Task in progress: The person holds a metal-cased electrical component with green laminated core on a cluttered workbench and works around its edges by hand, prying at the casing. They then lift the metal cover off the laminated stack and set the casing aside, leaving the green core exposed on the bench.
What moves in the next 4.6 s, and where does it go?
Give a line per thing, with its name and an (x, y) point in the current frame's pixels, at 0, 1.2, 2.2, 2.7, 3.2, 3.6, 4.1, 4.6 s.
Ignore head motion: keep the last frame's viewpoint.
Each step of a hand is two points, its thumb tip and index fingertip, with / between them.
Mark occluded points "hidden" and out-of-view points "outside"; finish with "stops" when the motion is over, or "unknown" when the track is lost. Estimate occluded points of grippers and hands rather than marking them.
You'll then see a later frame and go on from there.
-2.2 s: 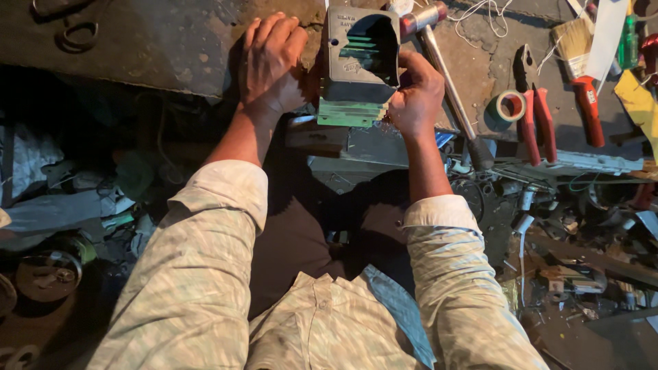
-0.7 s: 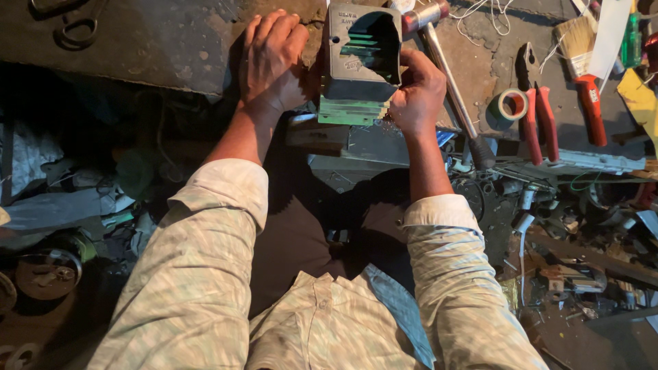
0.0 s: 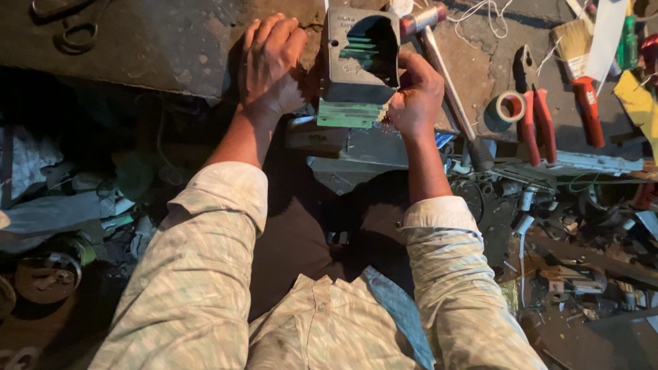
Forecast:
right hand: (373, 71)/(391, 60) (391, 81)/(400, 55) (385, 78)/(394, 57) (379, 74)/(393, 58) stops

